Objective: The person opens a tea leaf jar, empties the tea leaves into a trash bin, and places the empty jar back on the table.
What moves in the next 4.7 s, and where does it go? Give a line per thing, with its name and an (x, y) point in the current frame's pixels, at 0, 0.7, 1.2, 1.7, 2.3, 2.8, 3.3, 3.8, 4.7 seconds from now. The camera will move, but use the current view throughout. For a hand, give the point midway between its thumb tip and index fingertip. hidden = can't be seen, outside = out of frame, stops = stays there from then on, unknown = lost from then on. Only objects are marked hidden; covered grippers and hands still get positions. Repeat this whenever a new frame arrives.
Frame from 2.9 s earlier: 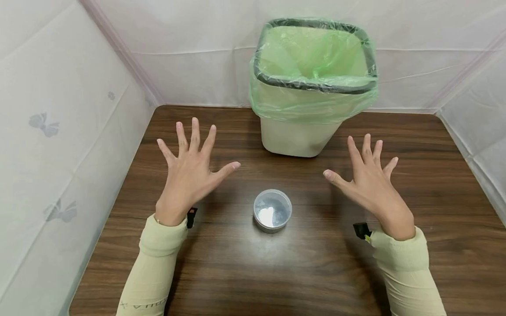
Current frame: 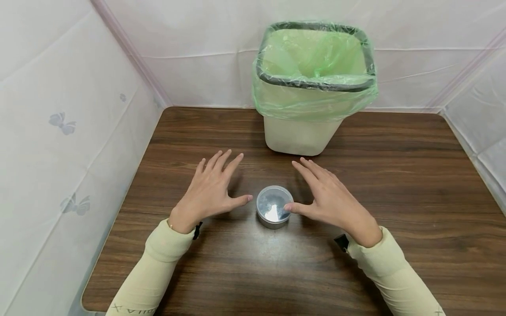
left hand: (240, 176) (243, 180) (245, 184) (247, 188) (249, 194) (252, 197) (254, 200) (257, 202) (263, 202)
right hand: (284, 185) (279, 188) (277, 191) (273, 194) (269, 198) (267, 201) (264, 204) (262, 205) (265, 200)

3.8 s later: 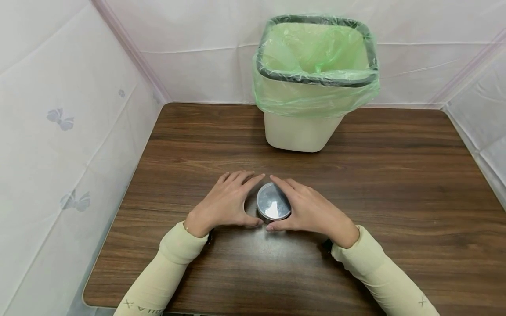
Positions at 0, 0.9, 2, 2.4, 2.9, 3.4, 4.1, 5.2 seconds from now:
clear plastic tea leaf jar: (273, 205) (268, 200) (269, 195) (270, 194) (273, 194) (275, 195) stops
clear round jar lid: (274, 200) (276, 196) (279, 190) (280, 189) (282, 188) (285, 186) (287, 187) (287, 194)
left hand: (257, 199) (263, 199) (268, 194) (270, 193) (274, 192) (273, 190) (275, 194) (277, 202)
right hand: (263, 202) (265, 197) (266, 191) (266, 188) (269, 181) (272, 179) (272, 181) (271, 188)

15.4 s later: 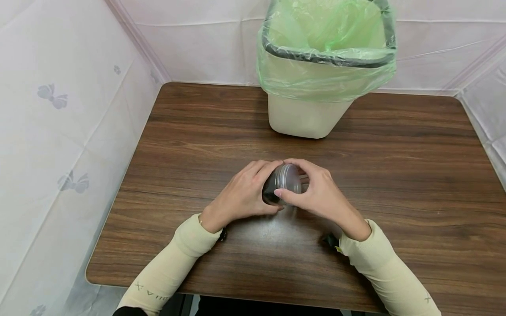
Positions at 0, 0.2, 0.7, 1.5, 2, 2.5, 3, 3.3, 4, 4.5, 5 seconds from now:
clear round jar lid: (290, 183) (290, 184) (289, 184) (289, 185) (290, 187) (290, 186) (292, 184) (294, 184) (297, 186) (299, 189) (299, 193)
right hand: (274, 177) (273, 177) (273, 176) (280, 167) (276, 172) (277, 174) (278, 174) (280, 174) (286, 175) (286, 178) (289, 185)

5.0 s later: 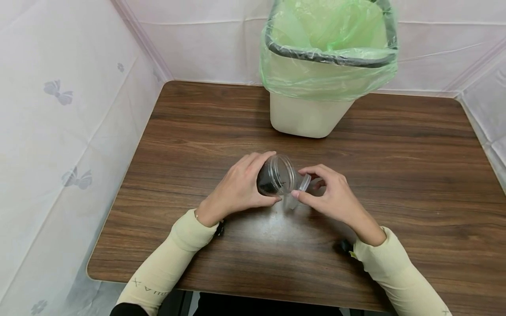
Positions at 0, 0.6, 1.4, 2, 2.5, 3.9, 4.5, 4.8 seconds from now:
clear round jar lid: (300, 191) (298, 193) (296, 196) (298, 198) stops
right hand: (290, 184) (291, 187) (289, 190) (292, 194) (294, 198) (295, 197) (297, 191) (300, 184)

